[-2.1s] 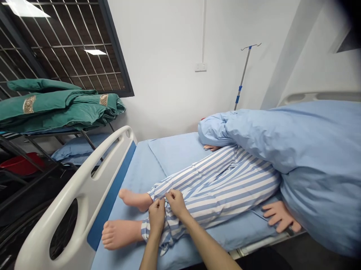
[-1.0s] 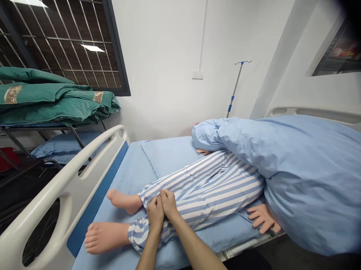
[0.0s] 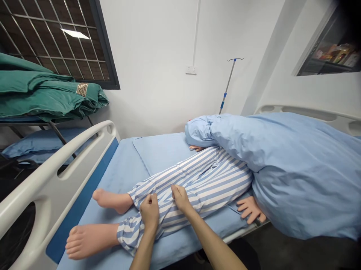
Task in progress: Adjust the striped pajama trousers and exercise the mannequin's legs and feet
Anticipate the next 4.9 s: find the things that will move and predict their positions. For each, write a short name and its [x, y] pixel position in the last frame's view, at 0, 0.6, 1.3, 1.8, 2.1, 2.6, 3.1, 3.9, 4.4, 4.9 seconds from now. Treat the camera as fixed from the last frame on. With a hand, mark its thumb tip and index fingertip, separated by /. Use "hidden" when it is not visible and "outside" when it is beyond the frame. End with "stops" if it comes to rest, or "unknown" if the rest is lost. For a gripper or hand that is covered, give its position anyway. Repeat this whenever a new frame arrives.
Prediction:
left hand: [156, 194]/[154, 205] [177, 191]/[174, 200] [179, 190]/[176, 199] [183, 184]/[181, 194] [189, 182]/[188, 191] [188, 184]/[188, 193] [190, 185]/[188, 193] [201, 178]/[202, 186] [204, 181]/[204, 189] [207, 182]/[205, 190]
right hand: [173, 185]/[174, 196] [178, 183]/[180, 192] [186, 178]/[188, 189] [188, 180]/[189, 191] [190, 180]/[191, 189] [190, 180]/[192, 188] [197, 180]/[202, 188] [204, 177]/[206, 185] [207, 173]/[211, 181] [214, 172]/[219, 180]

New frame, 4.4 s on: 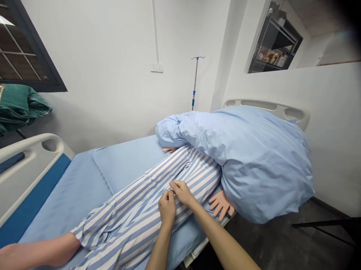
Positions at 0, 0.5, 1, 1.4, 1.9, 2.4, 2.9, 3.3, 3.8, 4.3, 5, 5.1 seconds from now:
left hand: [170, 190]/[171, 200] [173, 191]/[171, 202] [177, 189]/[177, 197] [181, 186]/[181, 193] [100, 229]/[99, 245] [87, 253]/[90, 259] [69, 258]/[82, 250] [68, 251]/[76, 258] [82, 242]/[87, 253] [91, 239]/[90, 256] [108, 219]/[103, 236] [115, 214]/[111, 228]
right hand: [172, 181]/[177, 189] [181, 176]/[186, 184] [182, 177]/[186, 185] [182, 177]/[186, 185] [181, 178]/[186, 186] [172, 182]/[179, 189] [68, 259]/[81, 264] [80, 243]/[89, 253] [89, 235]/[93, 247] [111, 212]/[119, 222] [130, 208]/[136, 220] [132, 207]/[136, 220]

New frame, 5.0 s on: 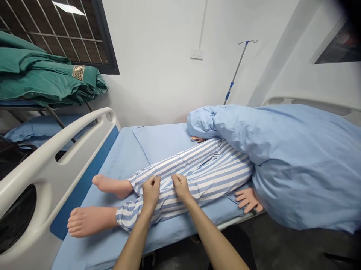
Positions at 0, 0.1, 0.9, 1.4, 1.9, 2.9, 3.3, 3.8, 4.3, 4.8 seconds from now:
left hand: [159, 177]/[155, 187] [164, 175]/[162, 183] [173, 179]/[170, 186] [174, 179]/[171, 187] [186, 171]/[183, 181] [192, 176]/[190, 185] [194, 175]/[191, 184] [210, 171]/[213, 178] [210, 173]/[212, 181] [211, 173]/[212, 181]
right hand: [172, 175]/[175, 185] [173, 174]/[176, 184] [185, 169]/[188, 178] [187, 173]/[191, 182] [189, 172]/[192, 181] [206, 161]/[210, 171] [207, 167]/[212, 175] [212, 164]/[215, 172] [213, 164]/[217, 173] [220, 161]/[226, 169]

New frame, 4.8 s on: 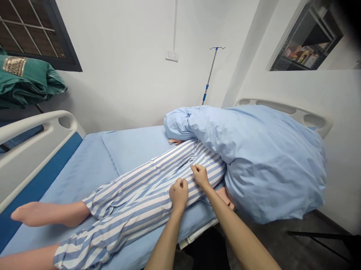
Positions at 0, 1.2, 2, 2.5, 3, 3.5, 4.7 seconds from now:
left hand: [183, 180]/[184, 189] [192, 172]/[193, 180] [187, 181]/[186, 186] [95, 213]/[93, 223] [94, 218]/[92, 225] [85, 220]/[86, 226] [106, 209]/[105, 221]
right hand: [192, 165]/[198, 173] [194, 165]/[198, 173] [199, 163]/[204, 170] [199, 165]/[204, 171] [190, 168]/[194, 174] [89, 220]/[92, 229] [113, 198]/[120, 206]

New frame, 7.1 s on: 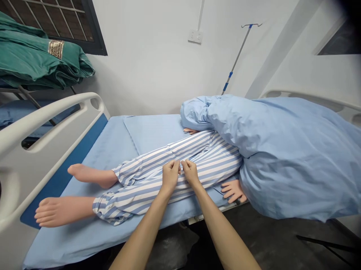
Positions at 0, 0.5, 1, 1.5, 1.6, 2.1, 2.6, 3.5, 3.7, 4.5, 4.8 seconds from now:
mannequin leg in striped pajama trousers: [147, 162] [147, 162] [147, 162] [147, 162] [147, 162] [145, 162] [142, 163] [144, 135] [149, 116] [136, 122] [144, 149]
left hand: [178, 160]/[178, 170] [181, 164]/[182, 171] [184, 165]/[182, 173] [178, 165]/[178, 172] [162, 164]/[162, 165] [122, 172]/[119, 175] [105, 175]/[111, 173] [86, 145]/[97, 143] [87, 101]/[100, 100] [87, 113]/[93, 111] [103, 158]/[104, 158]
right hand: [183, 161]/[187, 169] [184, 160]/[187, 168] [201, 152]/[206, 159] [209, 153]/[213, 159] [208, 154]/[212, 160] [203, 157]/[207, 160] [113, 180]/[109, 169] [94, 151]/[96, 141] [102, 102]/[105, 93] [101, 112]/[105, 106] [101, 166]/[104, 155]

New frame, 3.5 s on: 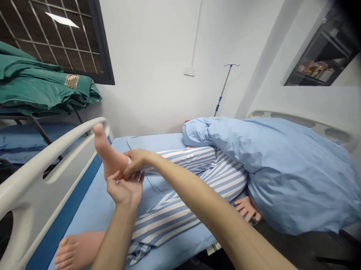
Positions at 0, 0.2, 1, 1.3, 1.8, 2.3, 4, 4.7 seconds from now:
mannequin leg in striped pajama trousers: [165, 158] [178, 142] [163, 147] [159, 171] [162, 181] [159, 183] [194, 130] [169, 157]
left hand: [120, 172]/[127, 168] [142, 137]/[148, 134] [135, 145]/[138, 142] [123, 183]/[125, 184] [129, 199]/[130, 199] [130, 199]/[130, 198] [180, 90]/[169, 102] [128, 154]/[132, 156]
right hand: [125, 177]/[123, 166] [146, 135]/[144, 126] [137, 141]/[137, 135] [121, 192]/[122, 180] [126, 205]/[125, 200] [127, 205]/[125, 200] [175, 97]/[173, 101] [128, 159]/[128, 152]

